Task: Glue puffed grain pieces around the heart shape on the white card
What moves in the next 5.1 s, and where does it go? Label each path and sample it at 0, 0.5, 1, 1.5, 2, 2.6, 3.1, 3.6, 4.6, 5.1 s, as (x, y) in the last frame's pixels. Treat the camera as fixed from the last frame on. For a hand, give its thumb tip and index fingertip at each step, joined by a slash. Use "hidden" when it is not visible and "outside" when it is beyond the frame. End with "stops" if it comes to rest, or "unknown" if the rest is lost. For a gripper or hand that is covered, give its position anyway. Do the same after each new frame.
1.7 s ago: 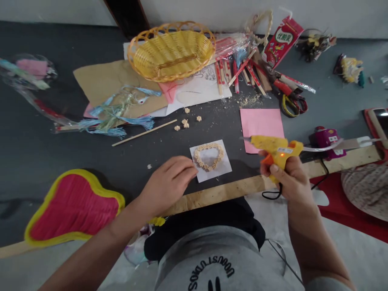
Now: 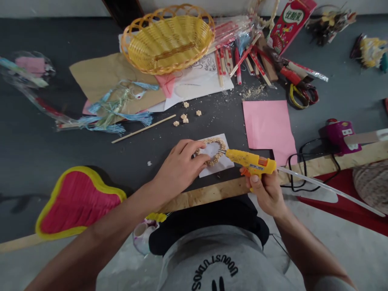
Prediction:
yellow hot glue gun: (255, 163) (253, 169) (248, 175) (243, 181) (245, 181) (246, 180) (244, 183) (244, 184) (269, 124) (269, 124)
small beige puffed grain piece: hidden (197, 166) (197, 172) (199, 176) (200, 175) (200, 174) (203, 176) (202, 175) (204, 174) (203, 177)
left hand: (204, 162)/(209, 159) (194, 169)/(197, 164) (195, 175)/(197, 160) (194, 176)/(199, 153) (194, 176)/(199, 152) (195, 177)/(192, 152) (197, 179)/(196, 152) (198, 178)/(190, 151) (205, 175)/(193, 155) (205, 181)/(193, 157)

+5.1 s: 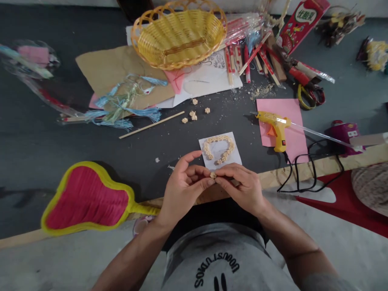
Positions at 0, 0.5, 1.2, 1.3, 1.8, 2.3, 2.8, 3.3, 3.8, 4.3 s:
small beige puffed grain piece: (213, 175) (214, 165) hidden hidden hidden hidden hidden hidden hidden hidden
left hand: (215, 178)/(202, 154) (203, 180)/(210, 173) (204, 182)/(210, 175) (205, 182)/(210, 175) (206, 182)/(211, 175) (205, 182)/(211, 175) (206, 182)/(211, 175) (206, 182)/(211, 176) (206, 182)/(211, 176) (204, 178)/(213, 172)
right hand: (217, 178)/(212, 176) (220, 167)/(216, 165) (214, 164)/(214, 163) (213, 164)/(214, 162) (216, 164)/(215, 164) (216, 163)/(216, 166) (217, 162)/(215, 163) (216, 162)/(216, 163) (216, 162)/(214, 161) (225, 163)/(223, 163)

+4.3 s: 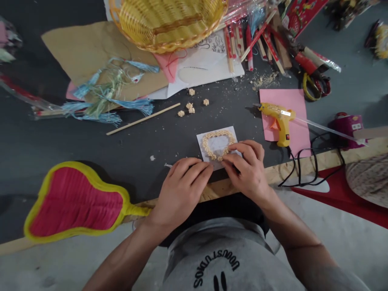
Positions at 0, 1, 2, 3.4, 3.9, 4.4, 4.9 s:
left hand: (204, 176)/(214, 169) (205, 169)/(211, 164) (213, 155)/(217, 155) stops

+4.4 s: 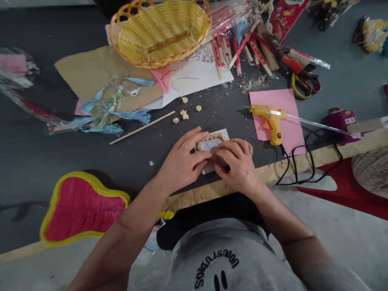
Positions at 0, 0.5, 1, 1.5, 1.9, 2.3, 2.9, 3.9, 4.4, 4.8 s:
left hand: (205, 158)/(210, 157) (206, 159)/(211, 157) (206, 158)/(213, 154) (206, 160)/(212, 153) (205, 159)/(212, 153) (193, 149)/(201, 145) (199, 175)/(210, 163) (203, 180)/(208, 171) stops

